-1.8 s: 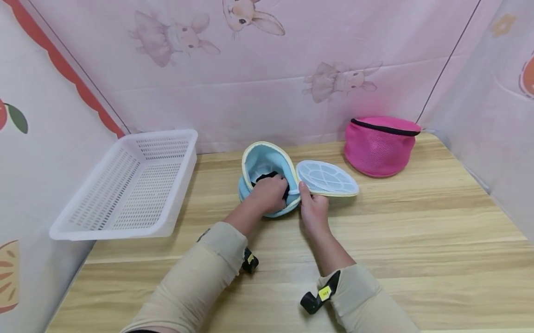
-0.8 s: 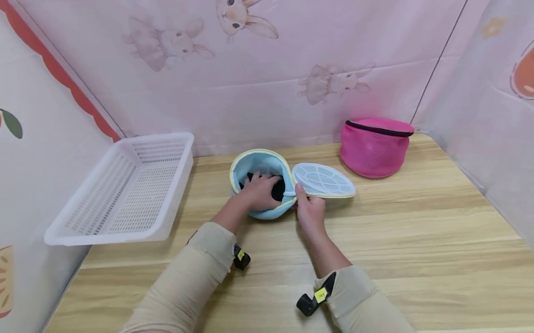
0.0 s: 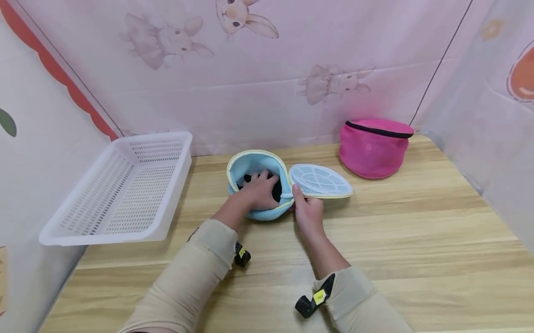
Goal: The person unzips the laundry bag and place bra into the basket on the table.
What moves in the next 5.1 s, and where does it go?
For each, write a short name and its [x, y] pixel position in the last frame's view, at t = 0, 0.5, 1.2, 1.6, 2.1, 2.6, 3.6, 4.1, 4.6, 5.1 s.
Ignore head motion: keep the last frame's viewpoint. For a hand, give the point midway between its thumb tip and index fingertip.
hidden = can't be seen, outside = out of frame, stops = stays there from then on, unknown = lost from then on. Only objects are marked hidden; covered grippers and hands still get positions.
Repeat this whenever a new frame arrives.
light blue mesh laundry bag: [268, 185] [266, 185] [266, 188] [265, 188] [265, 188] [264, 198] [270, 194] [272, 193] [267, 186] [266, 185]
black bra: [273, 188] [271, 186] [268, 183] [266, 181] [266, 189] [266, 193] [267, 180] [252, 154] [226, 143] [196, 140]
left hand: [277, 188] [277, 185] [268, 181] [262, 178] [263, 187] [266, 192] [261, 180] [246, 146] [219, 134] [189, 133]

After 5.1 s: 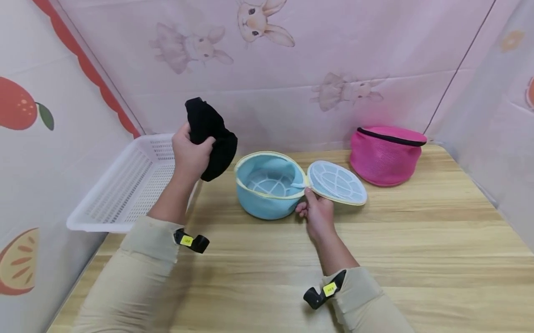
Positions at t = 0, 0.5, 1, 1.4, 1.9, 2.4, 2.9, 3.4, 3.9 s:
black bra: [213, 139] [175, 149] [156, 171] [160, 190] [166, 199] [165, 201] [163, 204] [160, 205] [155, 206]
left hand: [207, 132] [168, 142] [150, 165] [158, 187] [165, 198] [167, 189] [171, 181] [195, 171] [271, 182]
right hand: [301, 187] [301, 187] [302, 188] [297, 191] [297, 190] [297, 190] [293, 192] stops

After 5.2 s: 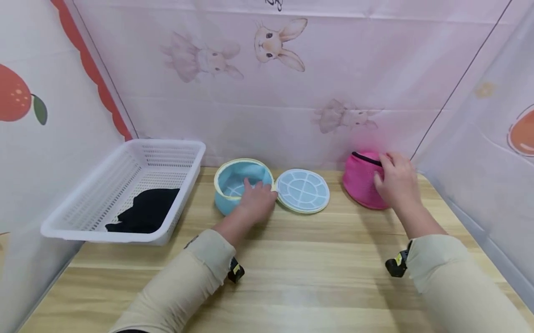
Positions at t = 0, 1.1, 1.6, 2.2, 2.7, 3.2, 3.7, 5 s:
light blue mesh laundry bag: [249, 187] [234, 180] stops
pink mesh laundry bag: [371, 179] [350, 190] [340, 203] [326, 213] [312, 223] [302, 211] [303, 217] [307, 215]
left hand: [268, 199] [277, 191] [294, 202] [291, 200] [280, 201] [283, 182] [289, 197] [294, 210]
right hand: [373, 164] [362, 201] [368, 206] [357, 208] [338, 201] [303, 185] [293, 198] [293, 203]

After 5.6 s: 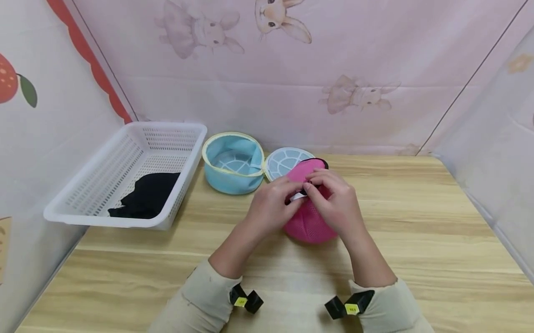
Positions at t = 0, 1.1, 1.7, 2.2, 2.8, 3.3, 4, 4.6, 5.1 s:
right hand: [302, 186] [306, 184] [311, 180] [305, 183] [299, 188] [301, 191] [303, 187] [309, 187] [314, 183]

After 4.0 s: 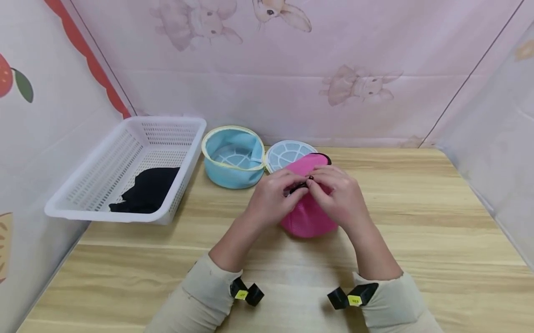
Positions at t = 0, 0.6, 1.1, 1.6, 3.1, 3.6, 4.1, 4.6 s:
left hand: [304, 185] [305, 186] [302, 184] [290, 177] [298, 184] [299, 183] [297, 182] [294, 183]
right hand: [303, 181] [310, 181] [315, 176] [314, 174] [302, 183] [305, 181] [306, 180] [302, 181]

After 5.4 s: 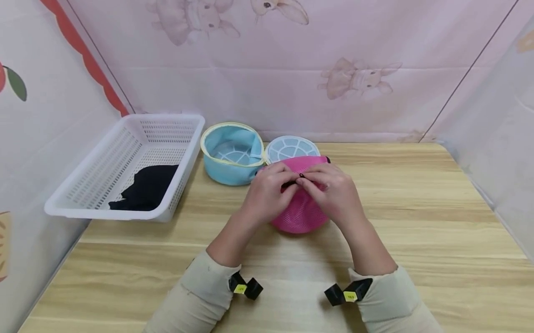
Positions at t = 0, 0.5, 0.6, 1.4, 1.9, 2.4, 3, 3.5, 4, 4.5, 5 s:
left hand: [297, 182] [298, 182] [299, 182] [301, 182] [294, 176] [286, 171] [296, 178] [297, 178] [297, 178] [297, 178] [292, 176]
right hand: [296, 180] [298, 178] [299, 177] [307, 174] [311, 169] [309, 169] [304, 173] [298, 178] [299, 179] [301, 179] [307, 174]

